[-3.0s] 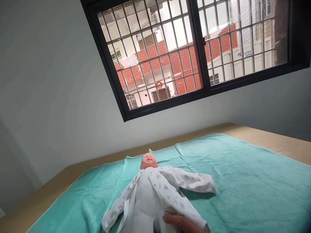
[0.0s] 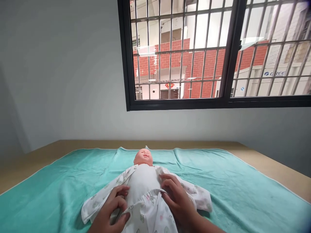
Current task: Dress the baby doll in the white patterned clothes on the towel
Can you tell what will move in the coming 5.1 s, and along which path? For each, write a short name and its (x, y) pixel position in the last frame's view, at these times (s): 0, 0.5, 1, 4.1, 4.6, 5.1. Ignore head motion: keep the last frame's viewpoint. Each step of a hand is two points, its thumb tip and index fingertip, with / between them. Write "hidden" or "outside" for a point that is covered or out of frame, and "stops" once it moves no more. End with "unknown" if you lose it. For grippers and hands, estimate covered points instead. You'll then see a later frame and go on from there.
white patterned baby pants: (148, 213) (146, 218) (145, 203) (153, 203) (153, 203) (150, 205)
left hand: (129, 210)/(123, 214) (123, 201)/(127, 193) (130, 179)/(129, 182) (139, 200)/(125, 199) unknown
right hand: (165, 193)/(163, 191) (164, 194)/(156, 188) (164, 189)/(156, 186) (164, 201)/(163, 192) (164, 201)/(160, 189) (169, 194)/(169, 192)

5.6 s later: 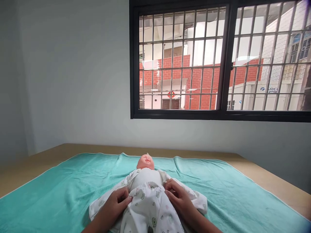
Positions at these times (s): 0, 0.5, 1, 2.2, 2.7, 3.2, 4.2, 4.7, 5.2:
white patterned baby pants: (151, 207) (150, 211) (150, 215) (151, 206) (150, 208) (149, 199) (149, 202) (150, 209) (150, 211)
left hand: (134, 196)/(124, 204) (132, 194)/(129, 202) (139, 194)/(137, 197) (138, 175)/(137, 181) (140, 180)/(138, 184) (135, 174)/(135, 180) (133, 207)/(136, 196) (133, 197)/(136, 177) (128, 194)/(133, 193)
right hand: (164, 191)/(167, 195) (164, 192)/(169, 199) (157, 193)/(161, 195) (159, 178)/(162, 186) (156, 181)/(157, 188) (156, 171)/(162, 177) (164, 195)/(164, 195) (163, 195)/(161, 197) (166, 188)/(169, 188)

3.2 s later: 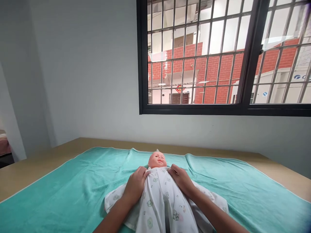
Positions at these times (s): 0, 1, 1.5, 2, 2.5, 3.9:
white patterned baby pants: (163, 197) (163, 201) (164, 208) (165, 210) (165, 210) (164, 212)
left hand: (147, 171)/(147, 177) (147, 204)/(149, 194) (146, 194)/(148, 174) (141, 191)/(146, 190) (143, 193)/(149, 181) (141, 184)/(145, 183)
right hand: (169, 169)/(175, 176) (179, 195)/(178, 195) (177, 195)/(175, 197) (180, 188)/(184, 189) (176, 189)/(174, 187) (168, 175)/(171, 178)

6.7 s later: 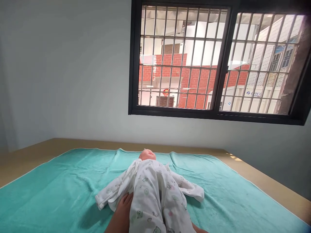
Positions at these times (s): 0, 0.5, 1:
white patterned baby pants: (155, 196) (157, 204) (157, 205)
left hand: (134, 206)/(139, 195) (137, 211)/(140, 217) (133, 230)/outside

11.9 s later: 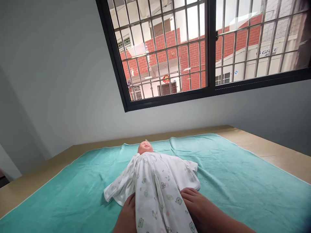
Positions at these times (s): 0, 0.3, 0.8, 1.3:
white patterned baby shirt: (177, 169) (177, 169) (177, 169) (173, 164)
right hand: (183, 210)/(178, 216) (183, 208)/(180, 213) (191, 172)/(194, 175) (176, 153)/(173, 155)

